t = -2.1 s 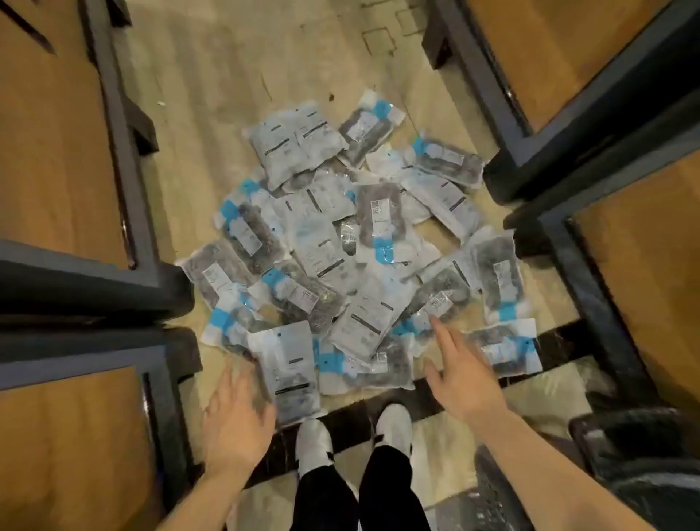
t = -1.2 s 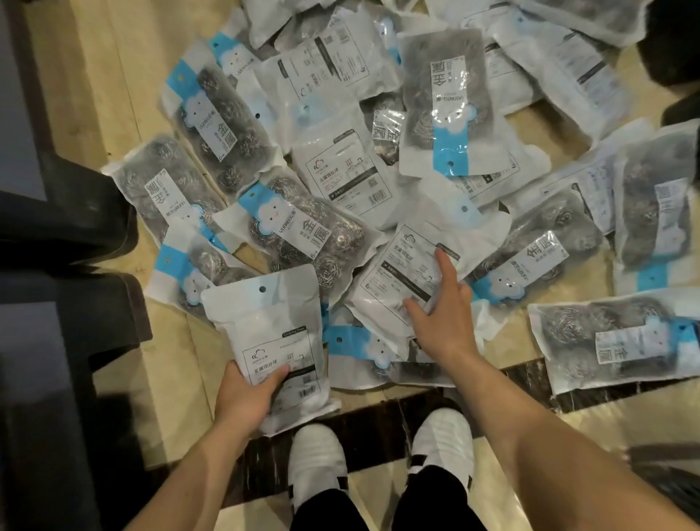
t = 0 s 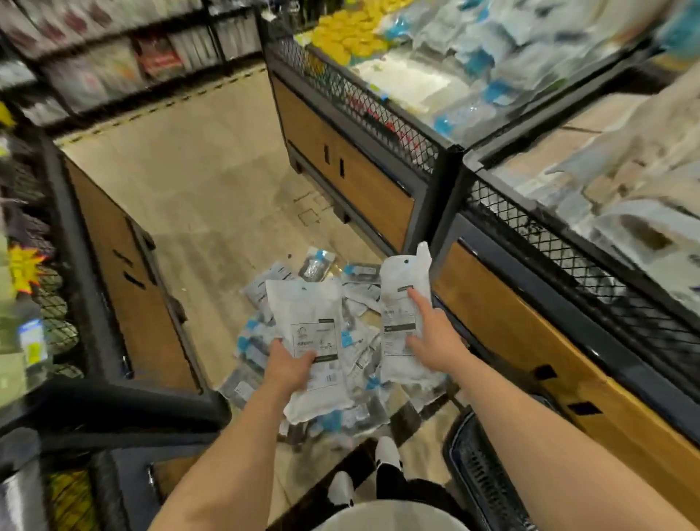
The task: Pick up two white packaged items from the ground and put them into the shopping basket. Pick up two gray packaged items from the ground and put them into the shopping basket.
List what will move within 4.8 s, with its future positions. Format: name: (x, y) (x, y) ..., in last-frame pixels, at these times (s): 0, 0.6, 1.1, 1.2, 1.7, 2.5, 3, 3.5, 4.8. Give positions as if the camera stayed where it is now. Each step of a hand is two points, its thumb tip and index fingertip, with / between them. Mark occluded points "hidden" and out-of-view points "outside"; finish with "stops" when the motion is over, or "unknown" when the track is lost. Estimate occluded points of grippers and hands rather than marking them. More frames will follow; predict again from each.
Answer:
white scourer packet: (311, 346) (454, 365) (613, 488) (609, 494) (531, 480) (500, 462) (493, 458) stops
white scourer packet: (407, 317) (581, 441) outside outside outside (518, 513) (518, 508) stops
left hand: (315, 353)/(290, 344) (459, 380)/(447, 359) (642, 513)/(605, 463) (637, 517)/(607, 477) (549, 487)/(533, 468) (511, 467)/(500, 446) (521, 452)/(514, 431) (529, 415)/(511, 375) (228, 344)/(207, 327)
right hand: (408, 334)/(411, 286) (603, 490)/(644, 433) outside outside outside outside/(581, 517) outside/(620, 524) (678, 490)/(698, 451) (338, 328)/(344, 298)

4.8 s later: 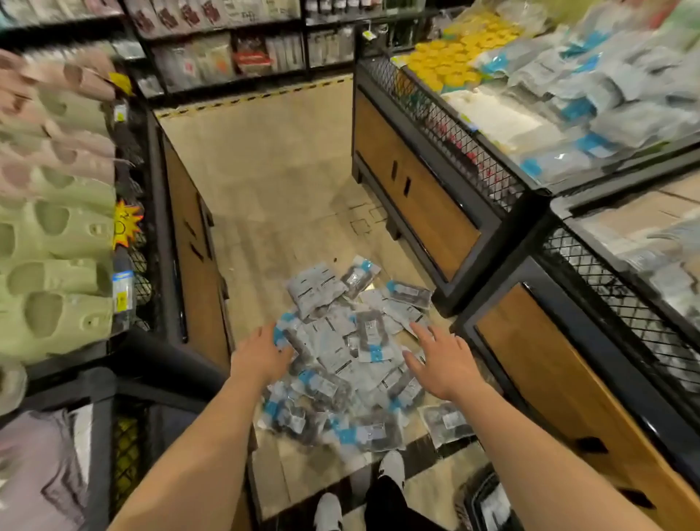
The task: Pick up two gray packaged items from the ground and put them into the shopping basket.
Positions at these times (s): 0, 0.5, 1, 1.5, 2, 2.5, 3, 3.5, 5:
gray scourer packet with blue tab: (290, 416) (290, 416) (290, 416) (292, 422) (287, 419) (272, 368) (286, 288) (377, 300) outside
gray scourer packet with blue tab: (325, 388) (325, 388) (325, 388) (319, 388) (325, 395) (349, 336) (418, 273) (505, 362) outside
left hand: (293, 339)/(274, 318) (289, 368)/(272, 358) (298, 427)/(288, 422) (304, 425)/(295, 438) (299, 421)/(288, 427) (285, 368)/(268, 380) (308, 295)/(288, 297) (384, 322)/(378, 313) outside
right hand: (404, 348)/(413, 319) (364, 342)/(367, 322) (338, 390)/(337, 372) (326, 395)/(327, 371) (327, 401)/(331, 378) (350, 343)/(354, 306) (425, 279)/(433, 235) (513, 377)/(549, 333) outside

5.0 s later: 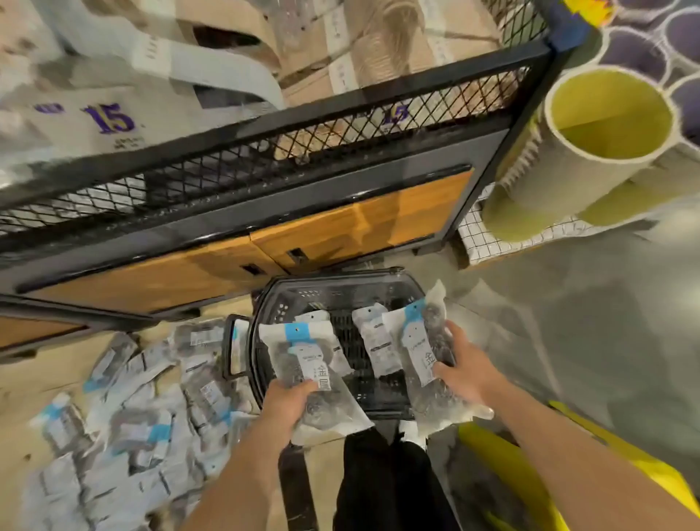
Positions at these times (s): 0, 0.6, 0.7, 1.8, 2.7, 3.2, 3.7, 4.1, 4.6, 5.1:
gray scourer packet with blue tab: (313, 374) (323, 364) (326, 364) (335, 347) stops
gray scourer packet with blue tab: (427, 359) (389, 357) (387, 357) (377, 345) stops
left hand: (317, 384)/(309, 386) (321, 359)/(314, 363) (322, 357)/(315, 362) (311, 350)/(299, 328) outside outside outside outside (211, 529)/outside (208, 493)/(219, 502)
right hand: (434, 360)/(445, 315) (384, 350)/(391, 326) (381, 349)/(388, 327) (368, 334)/(375, 311) (56, 472)/(30, 366) outside outside (103, 500)/(99, 473) (235, 461)/(216, 458) (250, 451)/(224, 448)

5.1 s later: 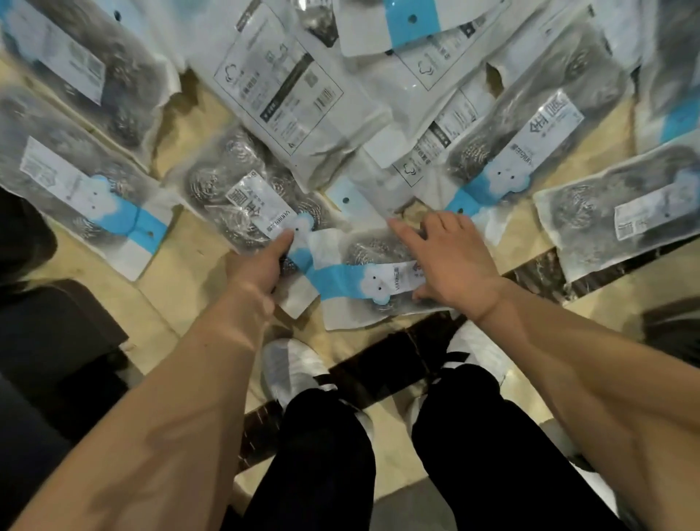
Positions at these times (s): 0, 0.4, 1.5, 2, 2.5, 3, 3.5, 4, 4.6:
gray scourer packet with blue tab: (260, 210) (196, 263) hidden hidden hidden hidden hidden hidden outside
gray scourer packet with blue tab: (388, 278) (392, 286) hidden hidden hidden hidden hidden outside outside
left hand: (298, 224)/(279, 242) (242, 270)/(224, 268) unknown
right hand: (412, 287)/(394, 217) (420, 302)/(428, 265) unknown

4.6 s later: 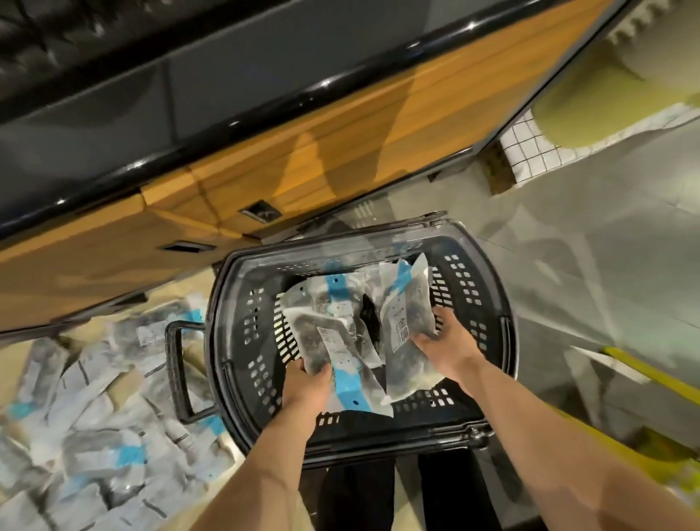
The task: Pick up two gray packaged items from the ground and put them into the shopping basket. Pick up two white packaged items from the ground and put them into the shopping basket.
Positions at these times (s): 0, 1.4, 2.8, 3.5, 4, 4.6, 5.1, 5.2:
gray scourer packet with blue tab: (339, 356) (341, 321) stops
gray scourer packet with blue tab: (409, 326) (387, 301) stops
white scourer packet: hidden hidden (157, 499) (157, 499) (157, 499) (153, 503) outside outside
gray scourer packet with blue tab: hidden hidden (113, 445) (113, 445) (113, 445) (104, 461) (39, 530) outside

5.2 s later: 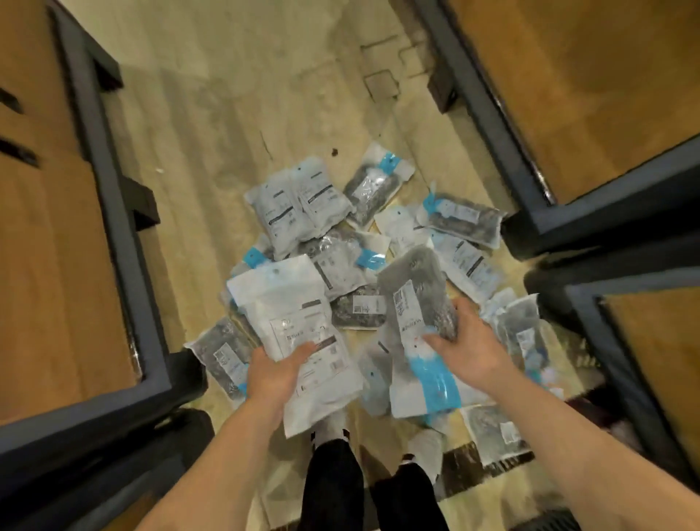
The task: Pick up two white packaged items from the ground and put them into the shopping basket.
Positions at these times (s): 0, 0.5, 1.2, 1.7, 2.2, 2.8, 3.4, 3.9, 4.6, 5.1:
white scourer packet: (297, 339) outside hidden hidden hidden hidden outside outside outside outside
gray scourer packet with blue tab: (421, 328) hidden hidden hidden hidden hidden outside outside outside outside

